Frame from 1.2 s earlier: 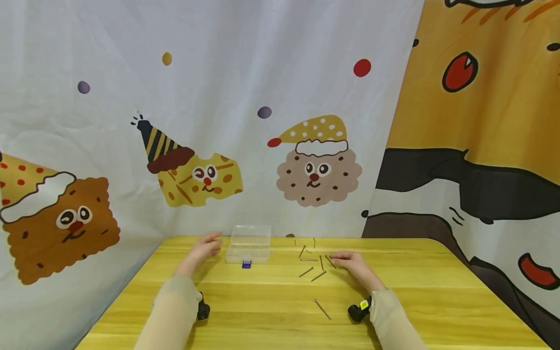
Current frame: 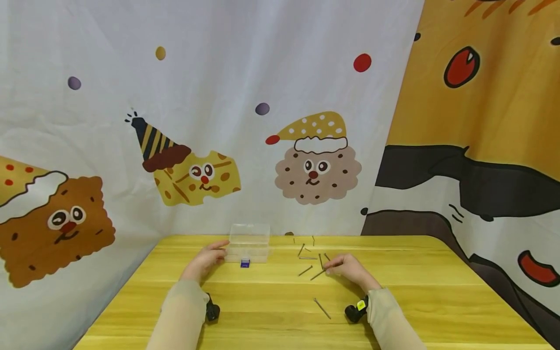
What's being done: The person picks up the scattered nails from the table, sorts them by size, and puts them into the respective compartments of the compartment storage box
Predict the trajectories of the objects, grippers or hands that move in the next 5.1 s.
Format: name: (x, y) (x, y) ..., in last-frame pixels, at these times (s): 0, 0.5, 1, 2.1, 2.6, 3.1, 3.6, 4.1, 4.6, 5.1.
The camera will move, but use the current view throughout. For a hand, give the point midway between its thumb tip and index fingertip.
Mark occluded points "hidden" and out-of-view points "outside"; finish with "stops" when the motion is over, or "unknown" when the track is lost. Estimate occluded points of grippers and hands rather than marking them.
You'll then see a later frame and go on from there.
long metal nail: (318, 275) (317, 276) (319, 276) (325, 257) (316, 236) (301, 229) (284, 233) (271, 236) (263, 244) (259, 250)
right hand: (326, 271) (325, 272) (326, 272) (331, 257) (326, 237) (311, 231) (292, 232) (279, 236) (271, 243) (267, 248)

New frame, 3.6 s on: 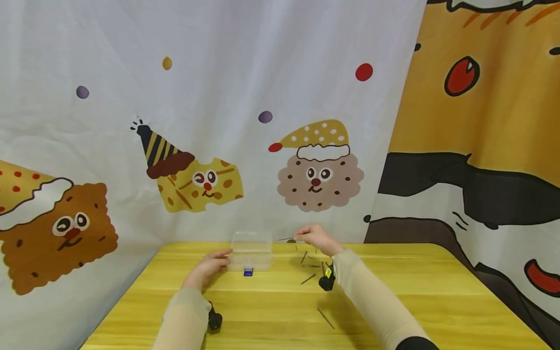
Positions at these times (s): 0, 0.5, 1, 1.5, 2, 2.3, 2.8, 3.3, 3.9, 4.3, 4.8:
long metal nail: (286, 239) (273, 243) (265, 251) (261, 257) hidden hidden hidden hidden hidden hidden hidden
right hand: (294, 238) (282, 242) (273, 250) (269, 255) (273, 251) (288, 247) (316, 268) (322, 298) (320, 309) stops

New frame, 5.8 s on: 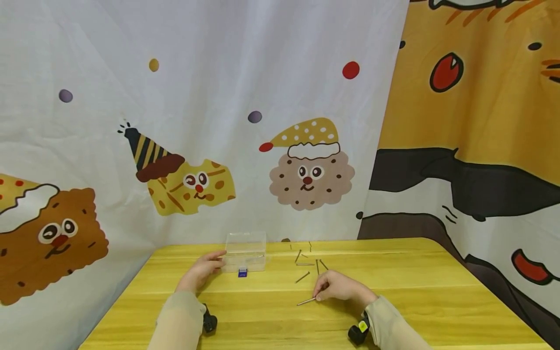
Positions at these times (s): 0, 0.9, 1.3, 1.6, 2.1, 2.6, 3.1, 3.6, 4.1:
long metal nail: (307, 301) (302, 272) (299, 249) (296, 240) (280, 242) (268, 241) (258, 252) (255, 257) hidden
right hand: (316, 300) (313, 271) (310, 247) (304, 241) (288, 242) (275, 241) (267, 250) (263, 255) (267, 249)

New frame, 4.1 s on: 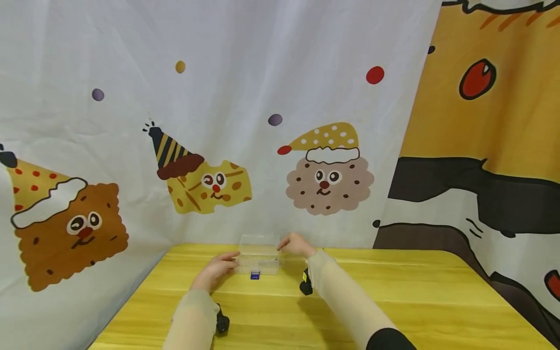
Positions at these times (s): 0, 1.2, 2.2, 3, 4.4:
long metal nail: (339, 273) (339, 273) (338, 270) (333, 269) (314, 249)
right hand: (280, 252) (336, 259) (339, 269) (342, 269) (322, 251)

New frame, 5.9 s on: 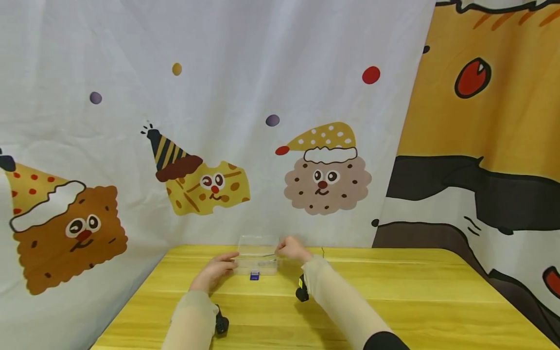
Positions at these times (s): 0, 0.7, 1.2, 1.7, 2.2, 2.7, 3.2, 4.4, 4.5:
right hand: (279, 257) (275, 261) (274, 258) (290, 245) (316, 249) (330, 261) (328, 267) stops

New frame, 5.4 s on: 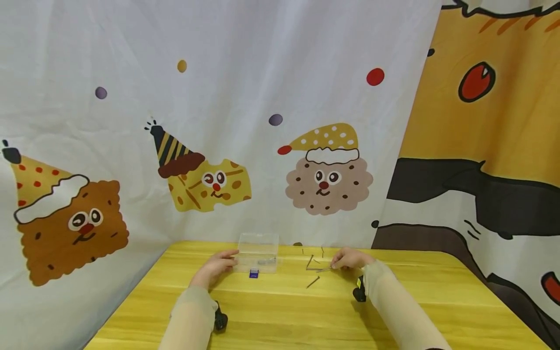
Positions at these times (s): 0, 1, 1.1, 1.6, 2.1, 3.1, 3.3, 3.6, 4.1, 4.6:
long metal nail: (325, 269) (324, 252) (324, 251) (320, 244) (311, 245) (293, 246) (288, 247) (282, 247) (273, 249) (267, 253)
right hand: (334, 269) (334, 251) (334, 250) (331, 243) (321, 243) (301, 245) (297, 246) (292, 247) (282, 248) (275, 251)

